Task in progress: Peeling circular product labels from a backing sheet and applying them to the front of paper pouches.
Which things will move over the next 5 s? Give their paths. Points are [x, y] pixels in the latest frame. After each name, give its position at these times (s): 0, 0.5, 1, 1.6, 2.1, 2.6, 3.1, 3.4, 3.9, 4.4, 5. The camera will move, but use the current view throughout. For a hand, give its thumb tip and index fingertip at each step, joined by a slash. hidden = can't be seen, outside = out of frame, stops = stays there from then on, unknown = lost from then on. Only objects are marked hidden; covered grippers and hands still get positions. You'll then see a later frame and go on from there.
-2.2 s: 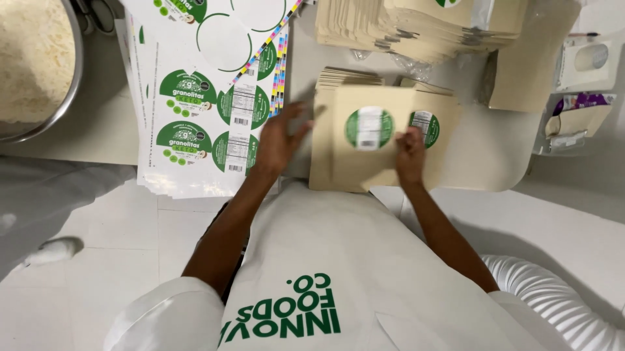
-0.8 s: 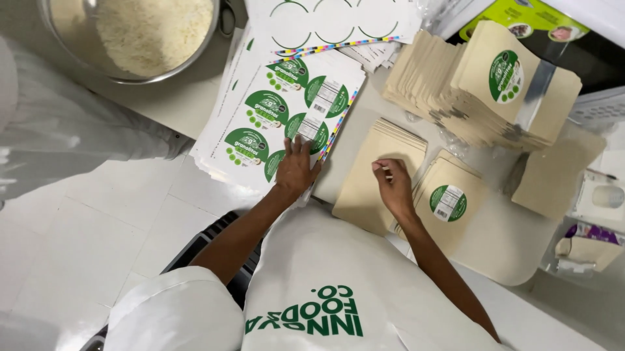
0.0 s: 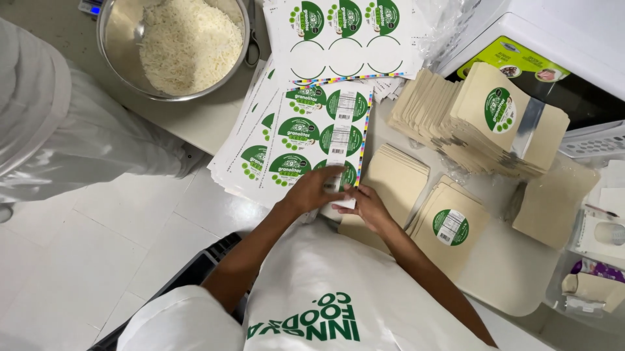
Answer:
white label backing sheet: [318, 138] [323, 146] [334, 148] [341, 147] [354, 146] [367, 155] [361, 155] [371, 112] [295, 34] stops
round green nutrition label: [334, 177] [336, 183] [382, 201] [433, 312] stops
round green nutrition label: [340, 140] [346, 152] [359, 151] [363, 148] [355, 136] [332, 251] stops
round green nutrition label: [347, 106] [355, 118] [359, 113] [368, 114] [379, 100] [396, 123] [395, 119] [287, 47] [372, 170] [385, 197] [385, 195]
left hand: [347, 197]/[344, 170] [331, 182]/[335, 178] [395, 220]/[396, 204] [368, 171]/[369, 158] [330, 134]/[335, 134] [354, 181]/[359, 150] [385, 132]/[392, 125] [257, 58]/[261, 54] [373, 188]/[382, 171] [381, 178]/[374, 180] [376, 169]/[386, 160]
right hand: [345, 185]/[340, 190] [339, 187]/[336, 185] [382, 206]/[380, 202] [370, 168]/[367, 159] [385, 173]/[381, 166] [389, 154]/[390, 146] [387, 147]/[385, 150] [406, 119]/[413, 117] [392, 158]/[385, 167] [406, 190]/[403, 204] [368, 220]/[369, 199]

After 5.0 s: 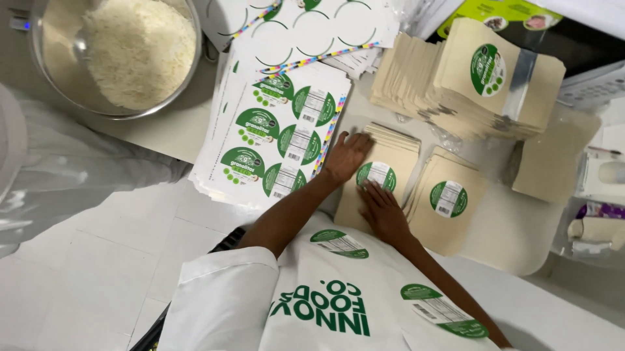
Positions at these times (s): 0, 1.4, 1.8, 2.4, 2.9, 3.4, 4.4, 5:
kraft paper pouch: [374, 187] [453, 207] [453, 207] [453, 207] hidden hidden hidden hidden
kraft paper pouch: hidden [376, 187] [376, 187] [385, 193] [444, 207] [449, 204] [449, 204] hidden
kraft paper pouch: hidden hidden hidden hidden [382, 181] [382, 181] [382, 181] [446, 199]
round green nutrition label: [443, 311] [443, 311] [443, 311] [443, 311] [443, 304] [393, 192] [381, 176] [448, 187]
round green nutrition label: [339, 244] [381, 186] [378, 180] [387, 184] [446, 199] [451, 197] [451, 197] hidden
round green nutrition label: [376, 178] [454, 200] [454, 200] [454, 200] hidden hidden hidden hidden
left hand: [362, 154]/[372, 144] [369, 165]/[366, 169] [367, 163]/[362, 165] [377, 155]/[378, 145] [434, 276]/[436, 276] [377, 175]/[377, 176] [366, 149]/[371, 143] [315, 186]/[291, 149]
right hand: [361, 209]/[359, 187] [400, 177]/[398, 191] [392, 170]/[397, 181] [402, 205]/[414, 196] [468, 218]/[482, 217] [433, 179]/[415, 183] [363, 206]/[361, 189] [469, 204]/[479, 204]

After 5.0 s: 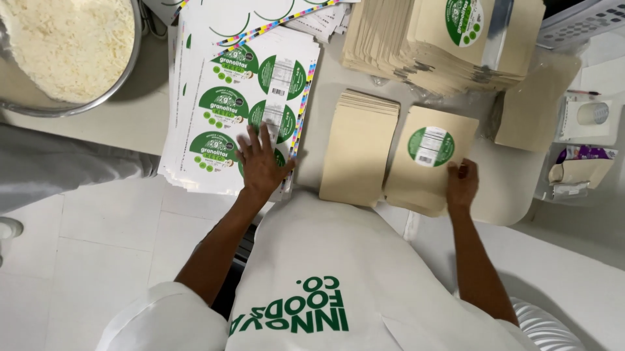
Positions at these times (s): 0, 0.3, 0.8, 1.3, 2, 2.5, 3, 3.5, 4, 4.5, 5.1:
white label backing sheet: [247, 115] [248, 118] [277, 113] [287, 105] [317, 117] [326, 127] [328, 123] [347, 124] [328, 131] [323, 41] [262, 31]
round green nutrition label: [262, 164] [261, 164] [308, 146] [313, 141] [408, 264] stops
round green nutrition label: [272, 121] [273, 124] [301, 105] [316, 99] [342, 113] [349, 115] [351, 112] [313, 241] [308, 227] stops
round green nutrition label: [282, 77] [283, 80] [290, 65] [309, 59] [335, 67] [351, 70] [355, 66] [381, 80] [361, 91] [181, 23] [364, 151]
left hand: [293, 162]/[262, 126] [286, 171]/[275, 156] [322, 160]/[321, 141] [318, 155]/[317, 152] [373, 193]/[370, 171] [343, 135]/[342, 131] [340, 131]/[346, 125] [283, 271]/[312, 242] [360, 118]/[365, 106] [139, 52]/[149, 35] [348, 147]/[330, 128]
right hand: [453, 162]/[463, 160] [424, 149]/[433, 145] [325, 162]/[319, 157] [323, 161]/[318, 157] [352, 139]/[352, 131] [348, 144]/[347, 134] [354, 148]/[352, 135] [379, 112]/[381, 103] [358, 120]/[356, 113] [363, 38]/[375, 36] [381, 142]/[375, 150]

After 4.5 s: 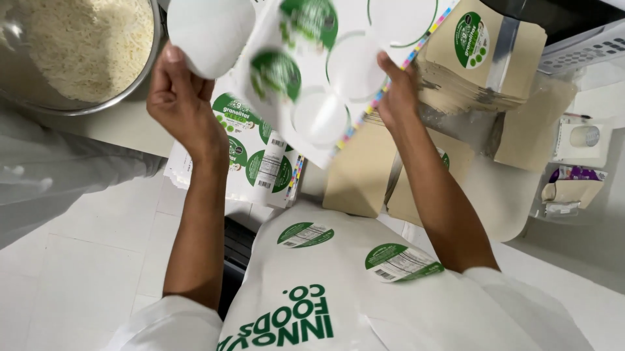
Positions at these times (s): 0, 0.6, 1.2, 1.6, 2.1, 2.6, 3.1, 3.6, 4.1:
white label backing sheet: [337, 54] [278, 40] stops
kraft paper pouch: [359, 168] [359, 168] [359, 168] [367, 167] [435, 178] [440, 175] [440, 175] [440, 175] hidden
kraft paper pouch: hidden hidden hidden hidden [368, 164] [368, 164] [368, 164] [373, 168] [437, 178]
round green nutrition label: [403, 262] [403, 262] [403, 262] [403, 262] [403, 262] [403, 262] [403, 262] [403, 262] [416, 273]
round green nutrition label: [305, 235] [305, 235] [305, 235] [305, 235] [319, 234] [362, 165] [361, 157] [368, 161] [437, 172]
round green nutrition label: [210, 31] [372, 161] [365, 156] [367, 155] [437, 169] [442, 168] [442, 168] [442, 168] hidden
left hand: [170, 58]/[178, 41] [357, 157]/[339, 137] [350, 144]/[343, 139] [345, 129]/[352, 120] [332, 220]/[327, 218] [360, 140]/[357, 146] [354, 132]/[348, 120] [362, 130]/[361, 125] [412, 236]/[414, 236]
right hand: [378, 54]/[388, 51] [387, 154]/[381, 161] [379, 152]/[386, 162] [356, 190]/[355, 170] [457, 190]/[461, 187] [388, 148]/[385, 163] [378, 141]/[396, 140] [384, 178]/[406, 164] [457, 188]/[470, 187]

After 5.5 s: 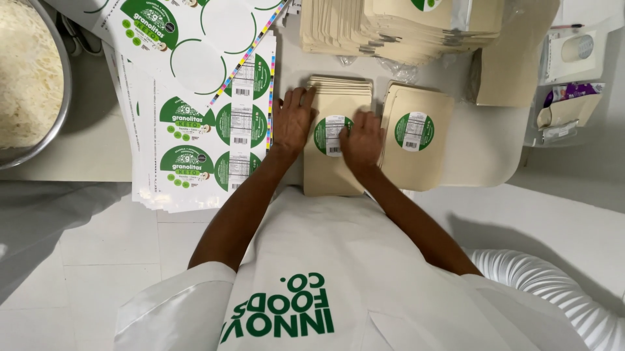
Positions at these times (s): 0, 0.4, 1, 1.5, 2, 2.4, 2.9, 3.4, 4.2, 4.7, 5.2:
white label backing sheet: [86, 12] [86, 12] [86, 12] [86, 12] outside outside outside [146, 96] stops
white label backing sheet: [197, 34] [197, 34] [202, 8] outside outside outside outside [221, 9] hidden hidden hidden
white label backing sheet: [213, 121] [213, 121] [213, 121] [213, 121] [213, 121] [213, 121] [213, 121] [213, 121] [216, 138] [240, 136] [272, 125]
kraft paper pouch: [336, 144] [341, 151] [408, 132] stops
round green nutrition label: [334, 136] [341, 138] [409, 120] stops
round green nutrition label: [238, 171] [238, 171] [238, 171] [238, 171] [238, 171] [238, 171] [238, 171] [238, 171] [237, 189] [273, 168] [254, 141]
round green nutrition label: [241, 124] [241, 124] [241, 124] [241, 124] [241, 124] [241, 124] [241, 124] [241, 124] [242, 141] [263, 125] [295, 107]
round green nutrition label: [248, 77] [248, 77] [248, 77] [248, 77] [248, 77] [248, 77] [248, 77] [248, 77] [246, 91] [252, 73] [274, 57]
left hand: [314, 109]/[314, 88] [321, 113]/[322, 106] [250, 49]/[237, 33] outside outside outside [204, 7]/[203, 14] [274, 151]/[238, 109] [255, 225]/[252, 184] [294, 191]/[286, 173] [232, 147]/[244, 149]
right hand: [345, 127]/[353, 117] [361, 157]/[385, 134] [410, 118]/[415, 111] [263, 29]/[264, 39] [251, 20]/[257, 28] [259, 25]/[262, 31] [247, 24]/[251, 21] [287, 91]/[284, 90] [310, 178]/[306, 174] [293, 171]/[286, 166] [337, 170]/[333, 164]

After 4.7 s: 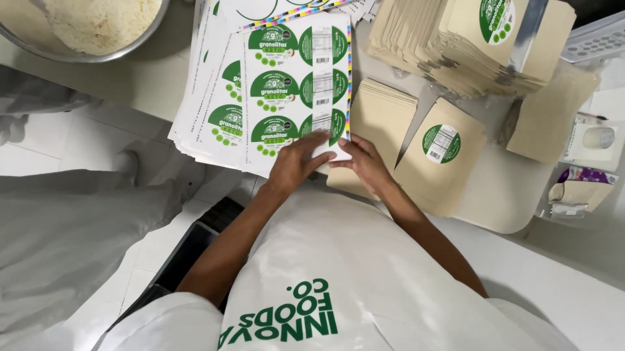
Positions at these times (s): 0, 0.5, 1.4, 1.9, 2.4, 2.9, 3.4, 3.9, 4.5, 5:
white label backing sheet: [298, 93] [328, 95] [340, 97] [344, 94] [360, 98] [350, 92] [340, 18] outside stops
round green nutrition label: [322, 127] [319, 92] [410, 238] stops
round green nutrition label: [323, 88] [354, 85] [359, 97] [350, 99] [311, 205] stops
round green nutrition label: [323, 45] [345, 40] [365, 44] [367, 35] [391, 53] [379, 62] outside [319, 44] [371, 140] [369, 137]
left hand: [333, 156]/[331, 137] [295, 93]/[304, 99] [362, 109]/[363, 104] [329, 86]/[334, 92] [324, 175]/[318, 145] [376, 75]/[384, 67] outside [302, 53]/[306, 40] [367, 121]/[359, 122] [360, 107]/[360, 99]
right hand: [337, 138]/[329, 134] [374, 153]/[370, 149] [372, 123]/[367, 114] [379, 122]/[376, 111] [385, 86]/[385, 77] [381, 85]/[379, 83] [395, 17]/[400, 9] [368, 15]/[339, 45] [395, 131]/[393, 147] [392, 124]/[406, 122]

